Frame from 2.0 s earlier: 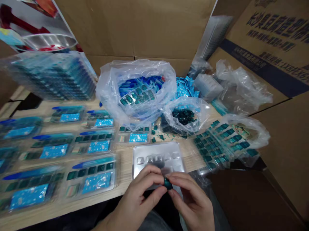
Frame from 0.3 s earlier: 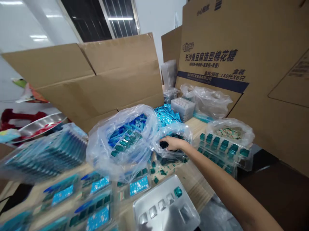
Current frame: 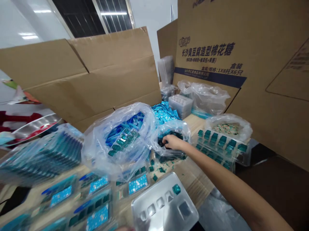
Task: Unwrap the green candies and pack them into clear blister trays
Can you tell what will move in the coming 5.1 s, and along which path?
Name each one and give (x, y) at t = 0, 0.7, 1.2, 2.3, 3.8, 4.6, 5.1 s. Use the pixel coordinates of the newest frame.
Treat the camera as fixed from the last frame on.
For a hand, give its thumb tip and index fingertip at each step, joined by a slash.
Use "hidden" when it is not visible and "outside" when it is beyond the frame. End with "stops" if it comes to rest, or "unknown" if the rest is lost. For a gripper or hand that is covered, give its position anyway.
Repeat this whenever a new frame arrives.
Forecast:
handful of green candies: (165, 141) (169, 152) (166, 169) (179, 152) hidden hidden (175, 230)
green square candy: hidden hidden (157, 200) hidden hidden hidden (156, 229)
right hand: (158, 143)/(158, 140) (166, 135)/(163, 143) (166, 150)/(164, 160) (167, 148)/(166, 148) unknown

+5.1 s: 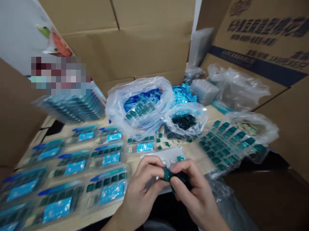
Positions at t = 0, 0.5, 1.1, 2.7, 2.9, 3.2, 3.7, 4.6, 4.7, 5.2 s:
handful of green candies: (182, 181) (172, 185) (171, 186) hidden hidden (174, 165) (180, 169) (176, 180) (174, 185) (171, 195)
green square candy: (167, 175) (161, 177) (151, 174) (171, 161) (171, 160) hidden hidden (171, 160) stops
green square candy: hidden hidden hidden hidden hidden (166, 165) (162, 167) (157, 183) (156, 184) (155, 201)
left hand: (167, 174)/(166, 179) (158, 175)/(157, 184) (137, 161)/(140, 165) (147, 183)/(156, 181) (146, 181)/(155, 178) (156, 171)/(163, 164) (158, 169)/(161, 163) (153, 182)/(163, 179) (154, 181)/(160, 179) (157, 198)/(159, 192)
right hand: (170, 176)/(169, 173) (165, 176)/(171, 176) (173, 177)/(175, 184) (170, 157)/(167, 162) (171, 158)/(165, 156) (163, 174)/(160, 144) (165, 170)/(163, 164) (161, 183)/(159, 175) (161, 185)/(155, 175) (161, 209)/(153, 198)

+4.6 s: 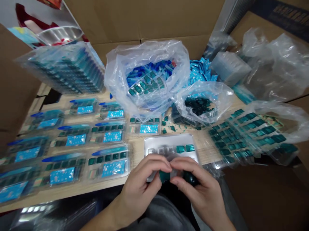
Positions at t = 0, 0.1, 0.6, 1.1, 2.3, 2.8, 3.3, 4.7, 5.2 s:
handful of green candies: (190, 178) (188, 183) (183, 196) hidden hidden (197, 165) hidden (191, 165) (171, 183)
green square candy: (165, 176) (164, 177) (164, 199) (171, 150) stops
green square candy: hidden hidden hidden hidden (164, 169) (153, 185) (160, 151) hidden (161, 151)
green square candy: hidden hidden hidden hidden hidden hidden hidden (169, 159) (151, 179)
left hand: (159, 172)/(172, 173) (160, 171)/(169, 173) (165, 195)/(165, 185) (141, 169)/(149, 159) (165, 171)/(166, 164) (156, 183)/(153, 182) (162, 154)/(166, 149) (172, 167)/(178, 155) (158, 192)/(155, 175)
right hand: (170, 177)/(169, 169) (170, 179)/(164, 168) (169, 210)/(160, 193) (174, 147)/(170, 146) (172, 166)/(168, 166) (191, 158)/(186, 166) (199, 137)/(198, 140) (173, 156)/(174, 162) (154, 181)/(157, 189)

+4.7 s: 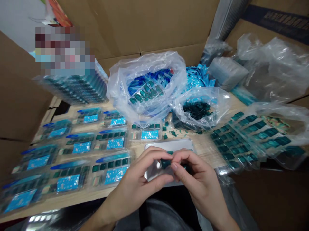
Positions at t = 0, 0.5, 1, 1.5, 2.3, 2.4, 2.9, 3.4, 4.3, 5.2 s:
clear blister tray: (169, 157) (169, 157) (169, 157) (169, 157) (172, 161) (172, 162) (176, 166) (146, 139) (140, 116) (146, 95)
green square candy: (189, 152) (189, 152) (189, 152) (189, 152) (189, 153) (189, 153) (194, 153) (182, 136) (162, 106) (148, 84)
handful of green candies: (187, 169) (170, 189) (183, 176) (196, 163) (222, 175) (223, 175) (225, 191) (222, 178) (219, 160) hidden
green square candy: (179, 154) (179, 154) (179, 154) (179, 154) (179, 153) (180, 154) (182, 155) (172, 138) (152, 109) (144, 88)
green square candy: (169, 155) (169, 155) (169, 155) (169, 155) (169, 155) (170, 155) (171, 156) (160, 142) (141, 115) (140, 93)
green square candy: hidden (160, 156) (160, 156) (160, 156) (160, 155) (160, 156) (159, 158) (150, 145) (132, 121) (136, 98)
green square candy: (166, 164) (149, 184) (150, 163) (152, 157) (151, 157) (151, 158) (149, 159) (139, 147) (123, 126) (132, 102)
left hand: (170, 172)/(174, 159) (155, 197)/(153, 181) (148, 167)/(150, 162) (150, 155)/(155, 155) (165, 180)/(164, 191) (164, 178)/(163, 191) (159, 184)/(162, 197) (166, 164)/(163, 166) (113, 142)/(125, 130) (161, 155)/(172, 151)
right hand: (170, 161)/(170, 166) (153, 187)/(156, 195) (160, 172)/(156, 173) (192, 161)/(187, 148) (216, 171)/(211, 167) (218, 173)/(212, 167) (209, 182)/(207, 168) (223, 162)/(220, 155) (220, 156)/(221, 146) (183, 169)/(190, 144)

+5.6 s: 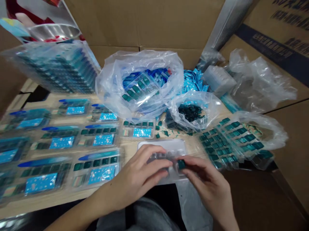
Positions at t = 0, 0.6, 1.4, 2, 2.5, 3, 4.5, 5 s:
green square candy: (181, 164) (184, 153) stops
handful of green candies: hidden hidden hidden hidden (189, 116) hidden (212, 164) (207, 171)
green square candy: hidden hidden hidden hidden hidden hidden (203, 147) (193, 152)
left hand: (162, 169)/(169, 165) (153, 158)/(160, 157) (155, 158)/(161, 153) (155, 159)/(162, 155) (147, 148)/(155, 145) (153, 138)/(161, 138) (174, 157)/(176, 154) (177, 158)/(179, 151)
right hand: (184, 167)/(183, 160) (190, 156)/(184, 158) (186, 154)/(180, 152) (173, 114)/(174, 110) (190, 103)/(187, 102) unknown

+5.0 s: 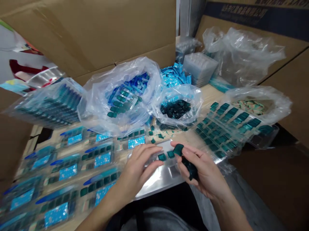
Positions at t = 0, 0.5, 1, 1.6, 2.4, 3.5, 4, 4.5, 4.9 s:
handful of green candies: (190, 168) (174, 176) (190, 158) (185, 156) (169, 173) (160, 193) (150, 181) (140, 170) (135, 180)
green square candy: (178, 150) (158, 159) (146, 159) (152, 160) hidden (145, 161) hidden hidden hidden
green square candy: hidden hidden hidden hidden (148, 166) (139, 179) (139, 163) (127, 165) hidden
left hand: (162, 160)/(164, 152) (154, 165)/(159, 157) (140, 164)/(146, 158) (156, 164)/(156, 157) (146, 169)/(150, 161) (136, 189)/(147, 185) (115, 182)/(120, 177) (119, 177)/(125, 169) (131, 175)/(134, 168)
right hand: (179, 147)/(170, 144) (162, 159)/(152, 155) (185, 140)/(184, 142) (184, 138)/(181, 141) (154, 170)/(148, 162) (145, 189)/(146, 176) (145, 165)/(140, 165) (129, 150)/(128, 146) (126, 160)/(126, 149)

